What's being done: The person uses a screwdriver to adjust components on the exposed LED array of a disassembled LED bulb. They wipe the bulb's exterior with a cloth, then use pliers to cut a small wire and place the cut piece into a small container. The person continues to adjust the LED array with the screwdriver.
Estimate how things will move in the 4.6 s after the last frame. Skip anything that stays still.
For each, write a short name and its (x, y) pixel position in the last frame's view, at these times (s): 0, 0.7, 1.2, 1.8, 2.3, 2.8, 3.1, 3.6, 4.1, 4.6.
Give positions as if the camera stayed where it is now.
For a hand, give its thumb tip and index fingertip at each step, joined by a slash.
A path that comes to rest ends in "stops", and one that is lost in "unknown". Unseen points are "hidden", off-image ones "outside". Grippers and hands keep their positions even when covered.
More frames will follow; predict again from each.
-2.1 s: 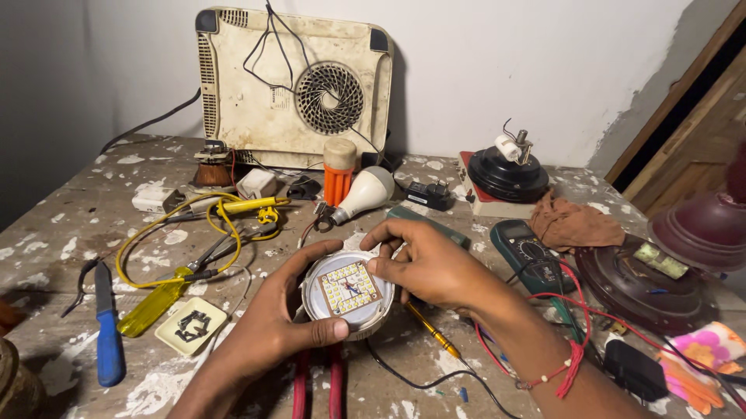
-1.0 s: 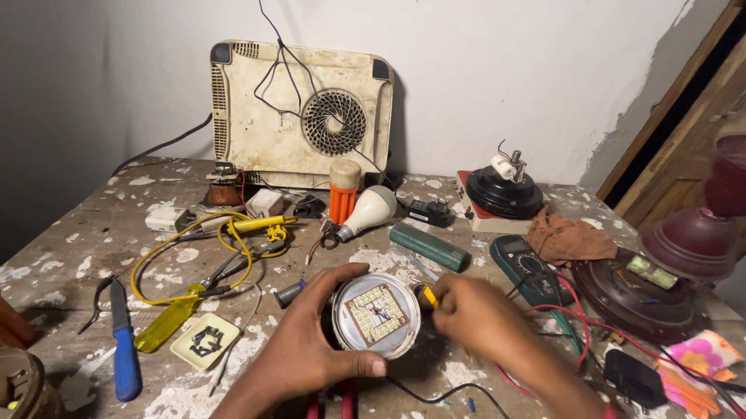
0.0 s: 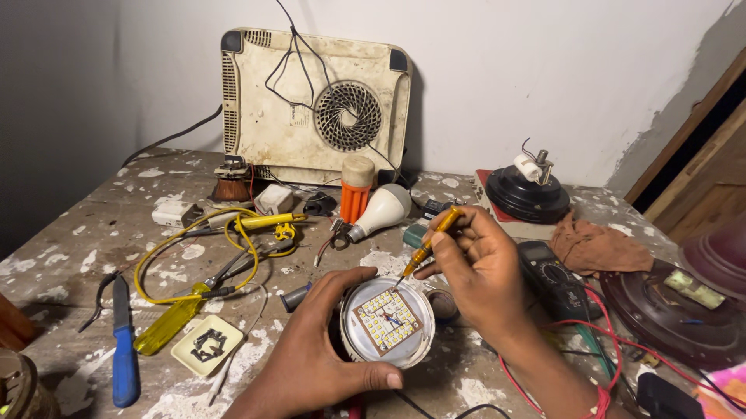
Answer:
small gold precision screwdriver: (427, 246) (427, 245) (427, 245) (417, 246) (413, 250) stops
right hand: (437, 234)/(434, 226) (436, 234)/(431, 225) (433, 235)/(430, 225) (417, 251)/(426, 206) (422, 248)/(413, 203) (420, 248)/(415, 203) (419, 250)/(416, 207) (415, 250)/(414, 207) (416, 249)/(410, 204) (415, 249)/(409, 202)

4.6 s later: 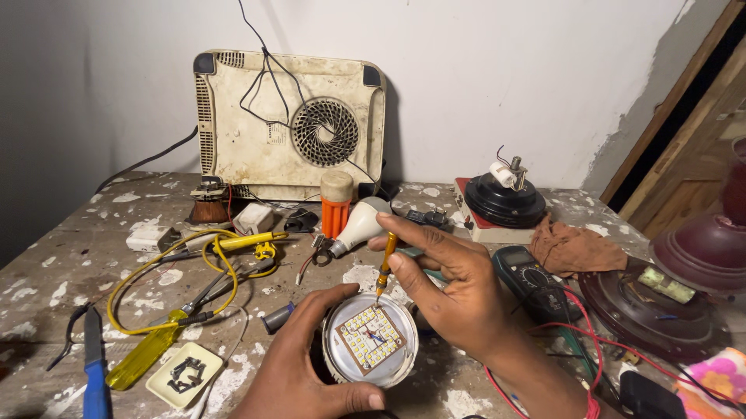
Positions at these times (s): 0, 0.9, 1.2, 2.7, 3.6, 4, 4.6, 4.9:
opened LED bulb with exposed LED array: (369, 339) (368, 337) (373, 340) (329, 301) (318, 298) (321, 297) stops
small gold precision screwdriver: (386, 263) (382, 262) (384, 261) (436, 311) (380, 404) stops
left hand: (382, 403)/(353, 288) (381, 396)/(352, 287) (386, 406)/(357, 291) (347, 355)/(300, 260) (301, 304)/(301, 257) (294, 296)/(290, 268) (297, 293)/(291, 270) (292, 288)/(292, 269)
right hand: (392, 263)/(384, 217) (385, 268)/(384, 217) (385, 270)/(381, 217) (427, 294)/(423, 280) (408, 314)/(413, 303) (387, 282)/(384, 274) (382, 283)/(381, 276) (381, 267)/(382, 262)

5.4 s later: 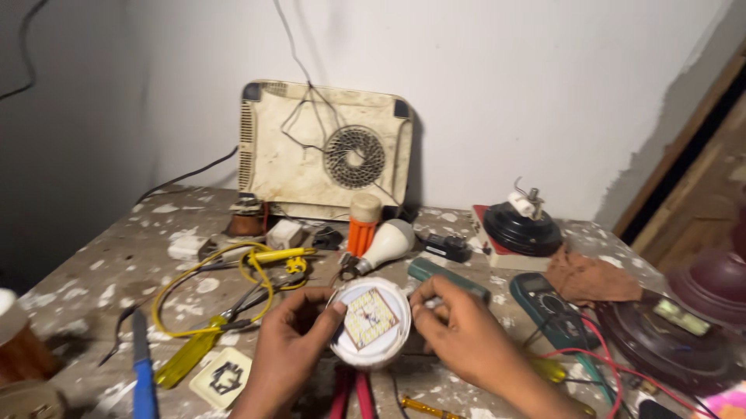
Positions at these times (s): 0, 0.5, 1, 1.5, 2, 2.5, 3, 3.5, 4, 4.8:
opened LED bulb with exposed LED array: (369, 321) (391, 358) (398, 341) (402, 343) (402, 350) (413, 354) (407, 342) (401, 337) (396, 334) (388, 324)
left hand: (339, 309)/(340, 301) (367, 335)/(363, 322) (387, 381)/(374, 306) (389, 387)/(381, 303) (401, 395)/(389, 306) (407, 402)/(394, 310) (407, 389)/(384, 299) (410, 390)/(377, 299) (413, 386)/(375, 296) (404, 375)/(366, 291)
right hand: (411, 311)/(413, 310) (398, 323)/(402, 311) (413, 308)/(418, 299) (420, 317)/(426, 302) (421, 326)/(428, 310) (422, 320)/(425, 310) (439, 333)/(440, 322) (431, 348)/(435, 337) (419, 357)/(427, 347) (416, 343)/(417, 322)

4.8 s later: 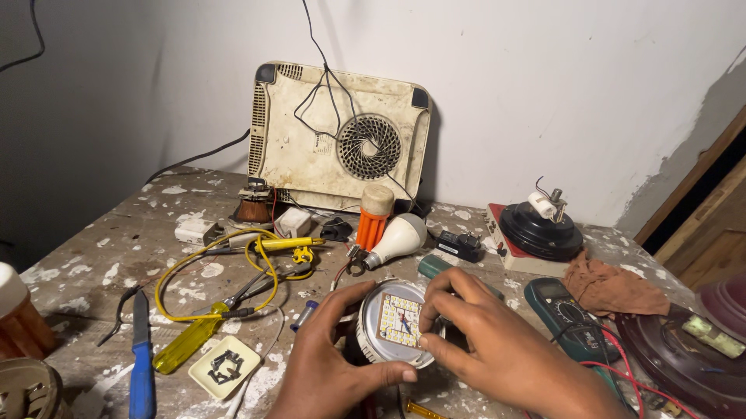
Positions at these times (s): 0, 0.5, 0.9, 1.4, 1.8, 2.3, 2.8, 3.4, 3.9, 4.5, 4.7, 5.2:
opened LED bulb with exposed LED array: (396, 322) (389, 314) (391, 314) (390, 313) (390, 312) (377, 302) (373, 300) (390, 314) stops
left hand: (410, 378)/(374, 286) (404, 363)/(360, 274) (408, 364)/(362, 277) (409, 363)/(362, 271) (409, 364)/(359, 274) (388, 348)/(341, 267) (382, 345)/(338, 268) (402, 362)/(363, 272) (402, 354)/(358, 271) (404, 356)/(356, 269) (409, 361)/(361, 271) (406, 360)/(364, 271)
right hand: (425, 345)/(426, 322) (418, 344)/(419, 328) (423, 339)/(425, 326) (420, 346)/(421, 329) (419, 332)/(427, 320) (415, 312)/(413, 298) (415, 302)/(412, 297) (426, 329)/(415, 316) (418, 329)/(413, 303) (420, 338)/(420, 323) (418, 343)/(422, 327) (414, 339)/(421, 325)

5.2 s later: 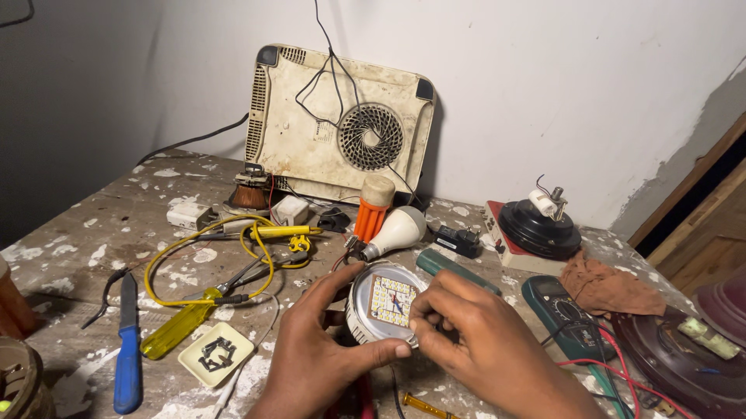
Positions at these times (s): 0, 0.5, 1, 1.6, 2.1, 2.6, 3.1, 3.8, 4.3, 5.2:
small gold precision screwdriver: (431, 409) (431, 409) (431, 409) (431, 409) (431, 409) (431, 409) (431, 409) (413, 397) (442, 314) (484, 273)
left hand: (405, 352)/(363, 261) (401, 348)/(357, 258) (401, 350)/(359, 259) (401, 351)/(359, 260) (398, 349)/(356, 261) (401, 349)/(357, 263) (400, 353)/(359, 264) (389, 344)/(350, 259) (388, 345)/(355, 262) (394, 349)/(357, 263)
right hand: (414, 330)/(421, 317) (413, 321)/(418, 315) (415, 319)/(416, 313) (409, 323)/(416, 320) (415, 327)/(414, 321) (421, 332)/(411, 321) (416, 336)/(415, 319) (424, 417)/(430, 398) (448, 337)/(457, 321) (487, 245)/(484, 244)

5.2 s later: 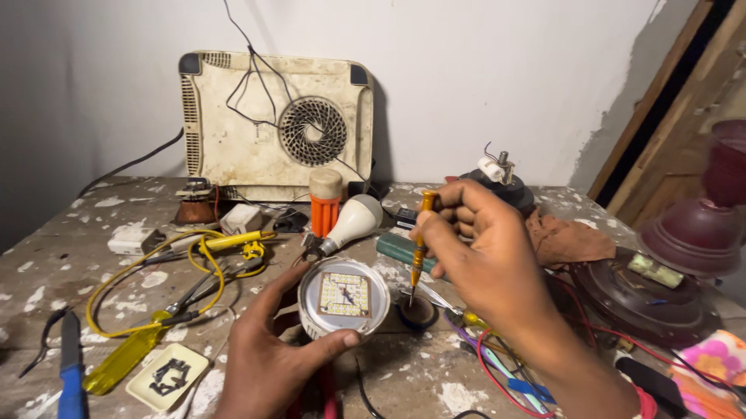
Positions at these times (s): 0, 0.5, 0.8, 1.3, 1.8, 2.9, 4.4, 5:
small gold precision screwdriver: (420, 247) (390, 264) (393, 264) (387, 265) (385, 265) (374, 272) (374, 273) (377, 278)
left hand: (353, 338)/(308, 260) (363, 346)/(317, 263) (367, 351)/(321, 264) (363, 344)/(317, 265) (364, 346)/(317, 262) stops
right hand: (423, 219)/(422, 218) (399, 242)/(400, 235) (407, 240)/(410, 227) (404, 239)/(407, 225) (398, 246)/(401, 232) (376, 270)/(372, 226) (375, 269)/(371, 232) (376, 265)/(389, 243)

